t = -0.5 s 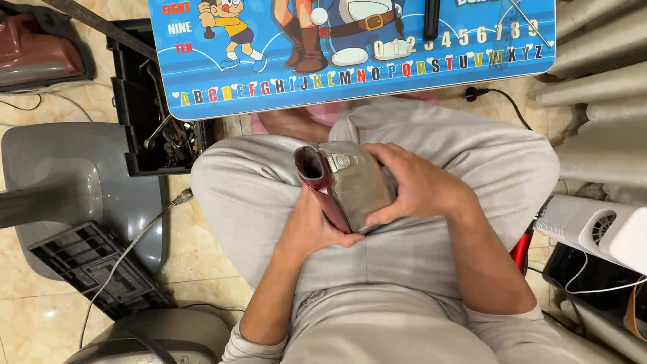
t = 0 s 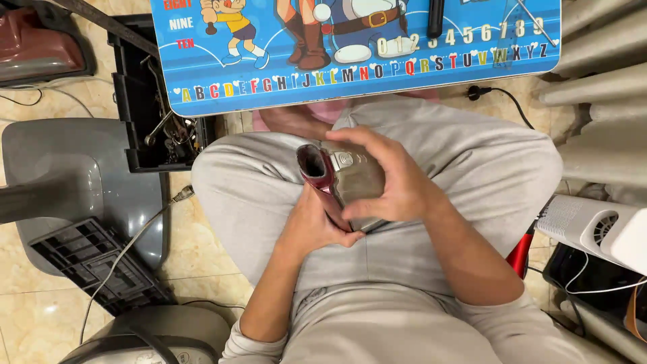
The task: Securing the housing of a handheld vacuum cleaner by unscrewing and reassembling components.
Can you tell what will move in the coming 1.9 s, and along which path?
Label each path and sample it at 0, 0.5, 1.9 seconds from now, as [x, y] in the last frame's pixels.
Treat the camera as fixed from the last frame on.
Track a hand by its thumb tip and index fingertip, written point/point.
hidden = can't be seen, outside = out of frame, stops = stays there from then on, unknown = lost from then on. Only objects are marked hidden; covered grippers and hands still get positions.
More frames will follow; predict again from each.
left hand: [372, 242]/[342, 174] [366, 241]/[337, 168] [368, 239]/[341, 187]

